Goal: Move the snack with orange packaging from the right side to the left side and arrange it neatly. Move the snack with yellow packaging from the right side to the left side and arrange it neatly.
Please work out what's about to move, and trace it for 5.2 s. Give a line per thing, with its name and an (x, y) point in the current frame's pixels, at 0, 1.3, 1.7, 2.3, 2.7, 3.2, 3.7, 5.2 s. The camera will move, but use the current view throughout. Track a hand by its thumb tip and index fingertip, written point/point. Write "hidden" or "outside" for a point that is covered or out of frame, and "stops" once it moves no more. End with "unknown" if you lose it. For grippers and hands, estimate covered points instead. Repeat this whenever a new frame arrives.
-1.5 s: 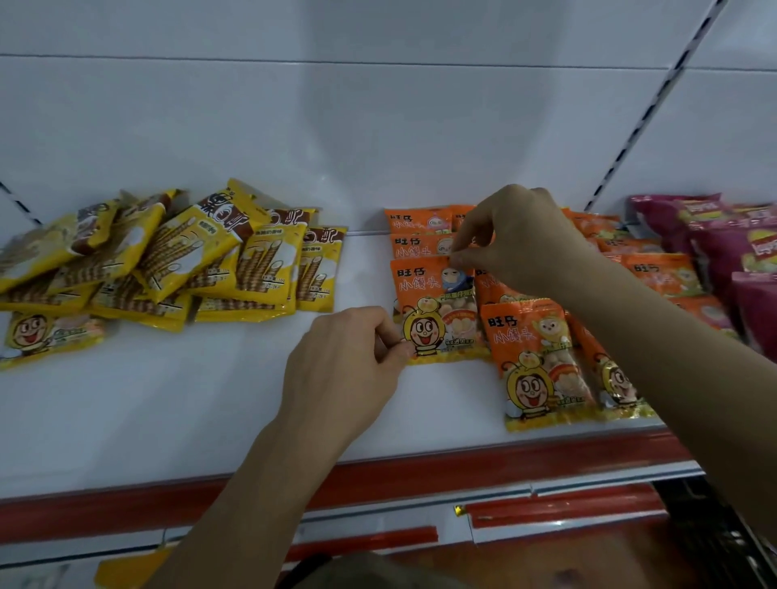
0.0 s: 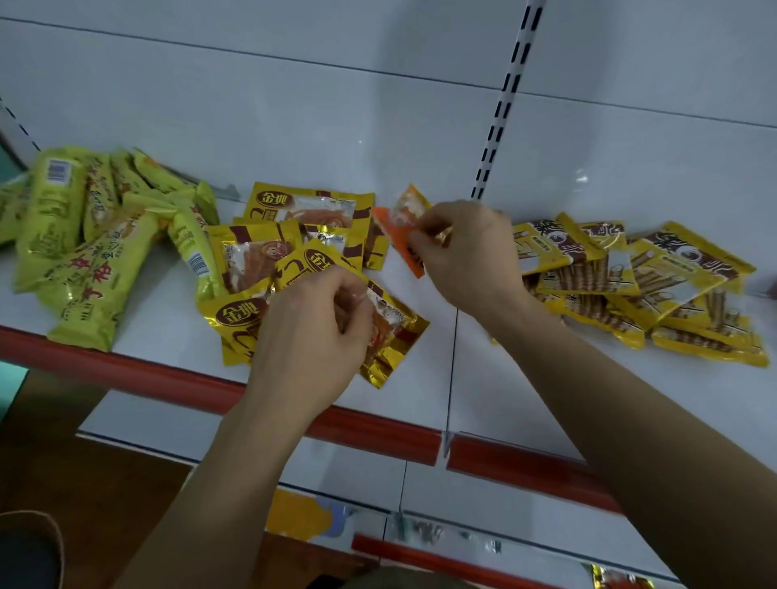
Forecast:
orange snack packet: (404, 228) outside outside outside stops
yellow wafer roll packet: (745, 322) (745, 322) (745, 322) (745, 322) (745, 322) (745, 322) (701, 328) outside
left hand: (370, 300)/(372, 290) (711, 365)/(711, 346) outside outside outside (769, 338)/(765, 300) (661, 328)/(650, 262) outside
right hand: (414, 232)/(414, 244) outside outside outside outside outside (697, 284)/(698, 283) outside

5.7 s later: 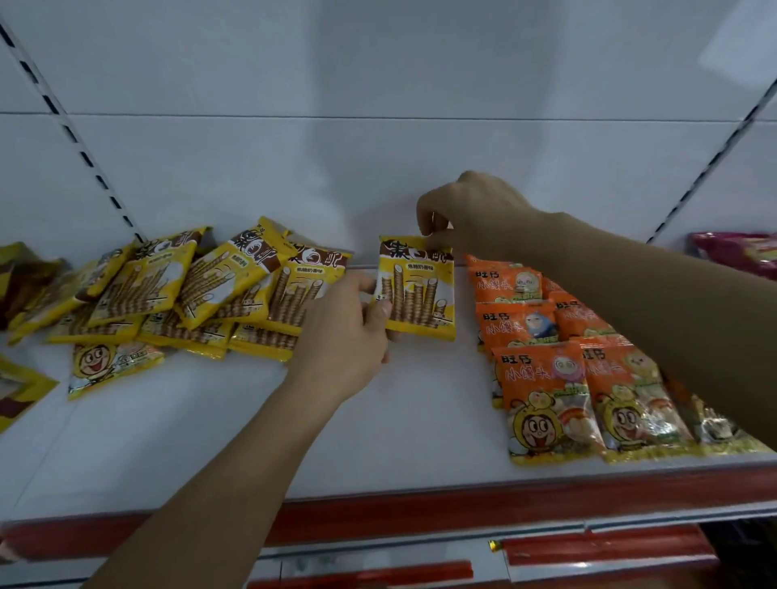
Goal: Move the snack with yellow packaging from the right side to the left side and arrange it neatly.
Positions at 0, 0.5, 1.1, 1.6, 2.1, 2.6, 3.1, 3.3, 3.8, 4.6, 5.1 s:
yellow wafer roll packet: (416, 287) (435, 294) (432, 297) (416, 266) stops
yellow wafer roll packet: (303, 289) (303, 289) (303, 289) (275, 293) (313, 286) (354, 294) (421, 314) (433, 320) (436, 324) (415, 293) (415, 293)
yellow wafer roll packet: (262, 341) (262, 341) (262, 341) (262, 341) (262, 341) (262, 341) (262, 341) (262, 341) (262, 341) (283, 337) (317, 345)
left hand: (387, 295)/(388, 286) (419, 304)/(393, 303) (423, 304)/(392, 305) (269, 310)/(273, 300) (278, 317)/(282, 296) (322, 332)/(322, 319) (386, 344)/(381, 336) (406, 351)/(399, 344) (410, 351)/(401, 333) (289, 365)/(268, 314) (288, 398)/(291, 352)
right hand: (425, 239)/(426, 227) (441, 237)/(445, 233) (439, 208)/(428, 203) (312, 282)/(344, 254) (358, 287)/(398, 257) (434, 248)/(420, 262) (448, 256)/(441, 255) (450, 262)/(446, 260) (460, 252)/(447, 254) (338, 318)/(356, 281) (401, 286)/(399, 308)

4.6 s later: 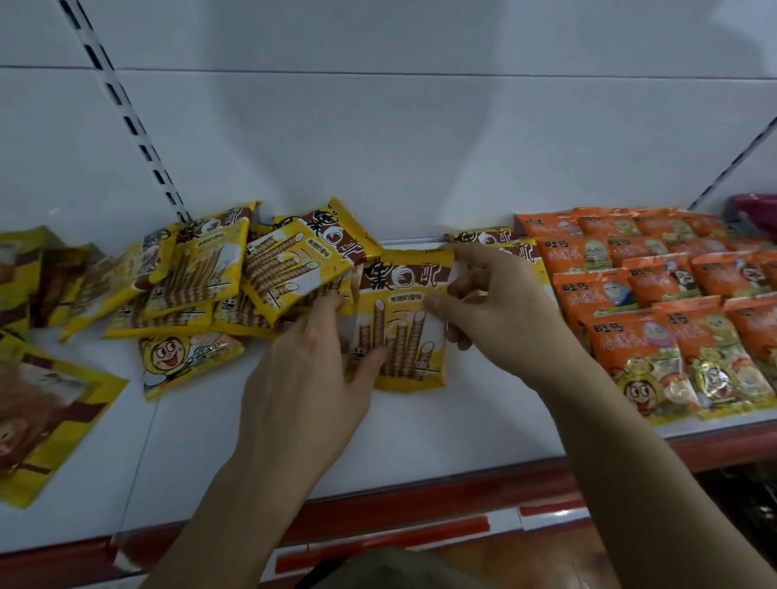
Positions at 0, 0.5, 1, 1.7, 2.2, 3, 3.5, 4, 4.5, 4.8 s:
yellow wafer roll packet: (401, 319) (452, 325) (528, 327) (542, 338) (551, 350) (544, 370) stops
yellow wafer roll packet: (306, 259) (306, 259) (306, 259) (306, 259) (306, 259) (306, 259) (331, 264) (393, 278) (450, 255) (421, 289)
yellow wafer roll packet: hidden (331, 236) (331, 236) (331, 236) (331, 236) (331, 236) (331, 236) (331, 236) (339, 260) (323, 286)
left hand: (388, 347)/(355, 296) (412, 382)/(400, 334) (494, 357)/(488, 341) (523, 372)/(508, 363) (528, 382)/(511, 379) (488, 345)/(468, 338) (280, 282)/(281, 247) (324, 302)/(332, 281) (395, 282)/(389, 288) (369, 315)/(365, 329)
right hand: (428, 296)/(437, 256) (503, 260)/(501, 283) (540, 260)/(538, 256) (537, 271)/(536, 268) (535, 281)/(539, 277) (518, 253)/(517, 249) (369, 249)/(389, 211) (450, 242)/(441, 237) (483, 193)/(480, 198) (456, 230)/(455, 234)

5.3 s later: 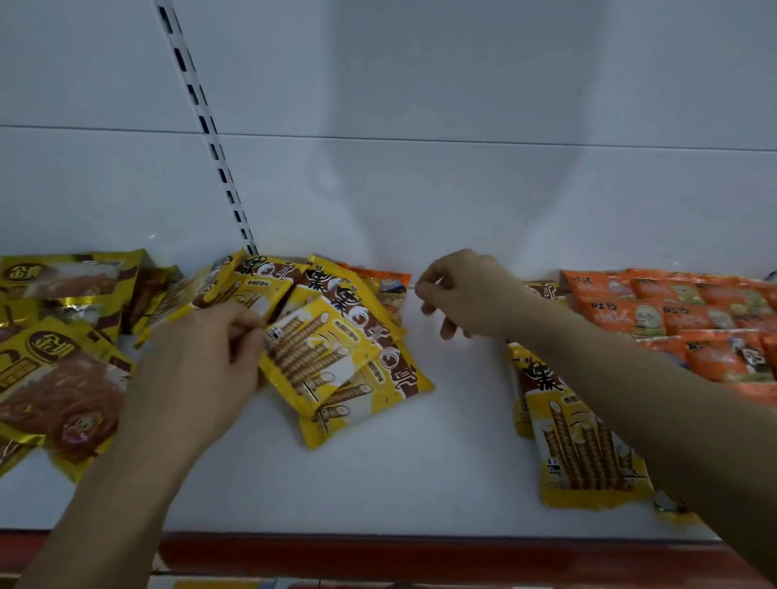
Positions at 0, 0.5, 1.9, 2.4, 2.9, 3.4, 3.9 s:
yellow wafer roll packet: (543, 290) (543, 290) (472, 296) (450, 293) (433, 291) stops
yellow wafer roll packet: (551, 329) (551, 329) (456, 327) (428, 331) (402, 336) stops
yellow wafer roll packet: (583, 437) (583, 437) (444, 427) (448, 441) stops
yellow wafer roll packet: (323, 340) (296, 319) (293, 358) (293, 358) (293, 358) (293, 358) (285, 418)
yellow wafer roll packet: (368, 395) (398, 382) hidden (340, 379) stops
orange snack packet: (386, 291) (387, 291) (582, 262) (578, 276) (535, 302) stops
left hand: (259, 331)/(266, 329) (393, 414)/(389, 376) (536, 372)/(490, 264) (551, 311)/(535, 286) (517, 320)/(520, 304) (527, 301)/(513, 299) (365, 334)/(340, 297)
right hand: (419, 283)/(423, 298) (401, 278)/(414, 272) (640, 251)/(625, 231) (639, 221)/(627, 241) (560, 254)/(560, 251) (559, 251)/(571, 254) (375, 256)/(360, 253)

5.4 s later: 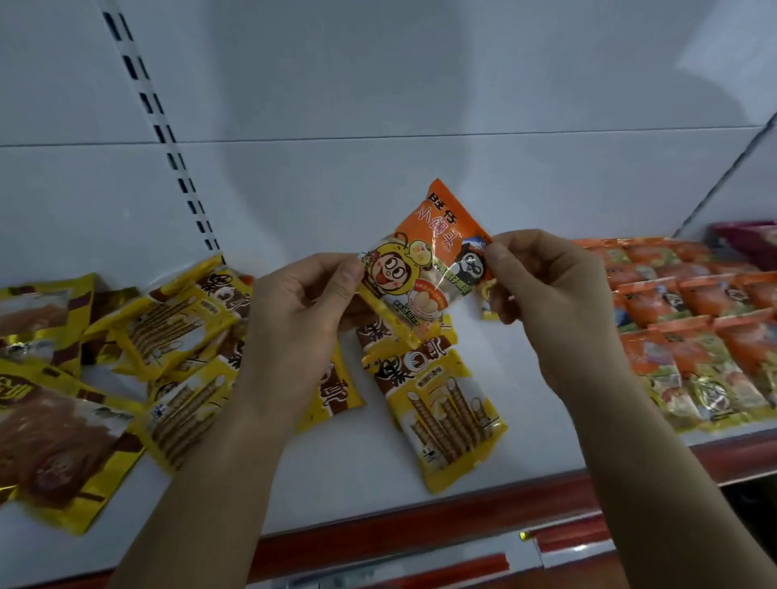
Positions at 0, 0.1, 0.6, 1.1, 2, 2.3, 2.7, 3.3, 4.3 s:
yellow wafer roll packet: (182, 322) (182, 322) (182, 322) (182, 322) (215, 306) (185, 318) (176, 318) hidden (299, 313)
yellow wafer roll packet: (152, 298) (152, 298) (152, 298) (152, 298) (152, 298) (138, 294) (142, 298) (170, 303) (170, 303)
orange snack packet: (425, 261) (452, 256) (516, 288) (513, 309) (500, 279) stops
orange snack packet: hidden (248, 282) (248, 282) (248, 282) (248, 282) (244, 280) (243, 276) (324, 247) (527, 322)
left hand: (353, 265)/(369, 267) (383, 272)/(399, 270) (487, 304)/(491, 317) (502, 325)/(494, 338) (236, 330)/(196, 283) (206, 358)/(161, 314) (197, 357)/(155, 317) (271, 294)/(274, 293) (513, 353)/(517, 355)
right hand: (495, 252)/(486, 261) (523, 245)/(516, 255) (539, 243)/(541, 252) (522, 263)/(526, 264) (314, 264)/(307, 269) (245, 276)/(268, 287) (244, 250)/(249, 264) (358, 222)/(357, 229) (547, 275)/(548, 278)

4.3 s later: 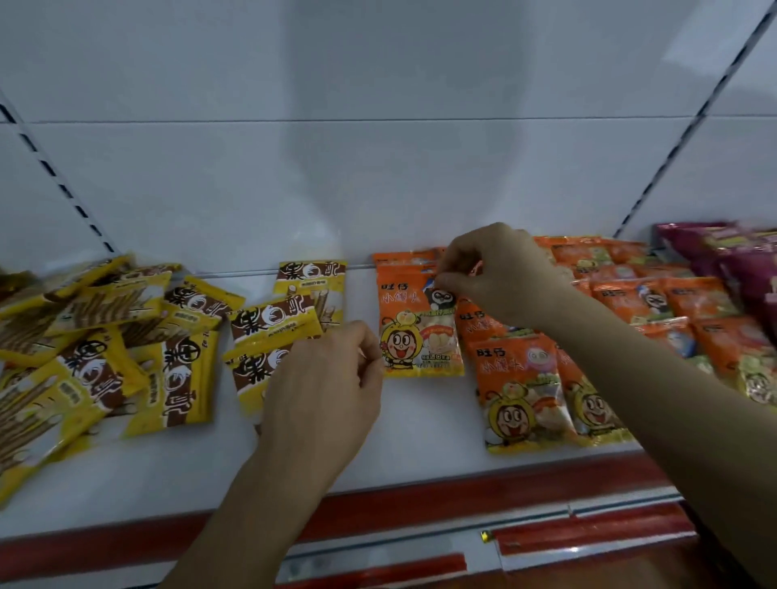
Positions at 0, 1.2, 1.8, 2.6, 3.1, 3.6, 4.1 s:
yellow wafer roll packet: (109, 304) hidden (37, 306) (85, 302) (95, 311) stops
yellow wafer roll packet: (67, 283) (67, 283) (68, 276) (46, 279) (46, 291) stops
orange snack packet: (419, 322) (421, 288) stops
orange snack packet: hidden hidden (80, 319) (97, 266) (99, 252) (298, 283) (432, 387)
left hand: (380, 353)/(380, 356) (173, 316)/(164, 311) (52, 358)/outside (40, 349)/outside (83, 287)/(113, 275) (252, 310)/(239, 316) (406, 417)/(391, 427)
right hand: (438, 273)/(439, 276) (234, 281)/(238, 288) (76, 334)/(87, 302) (111, 228)/(137, 191) (162, 202)/(172, 201) (372, 224)/(368, 235) (454, 322)/(454, 322)

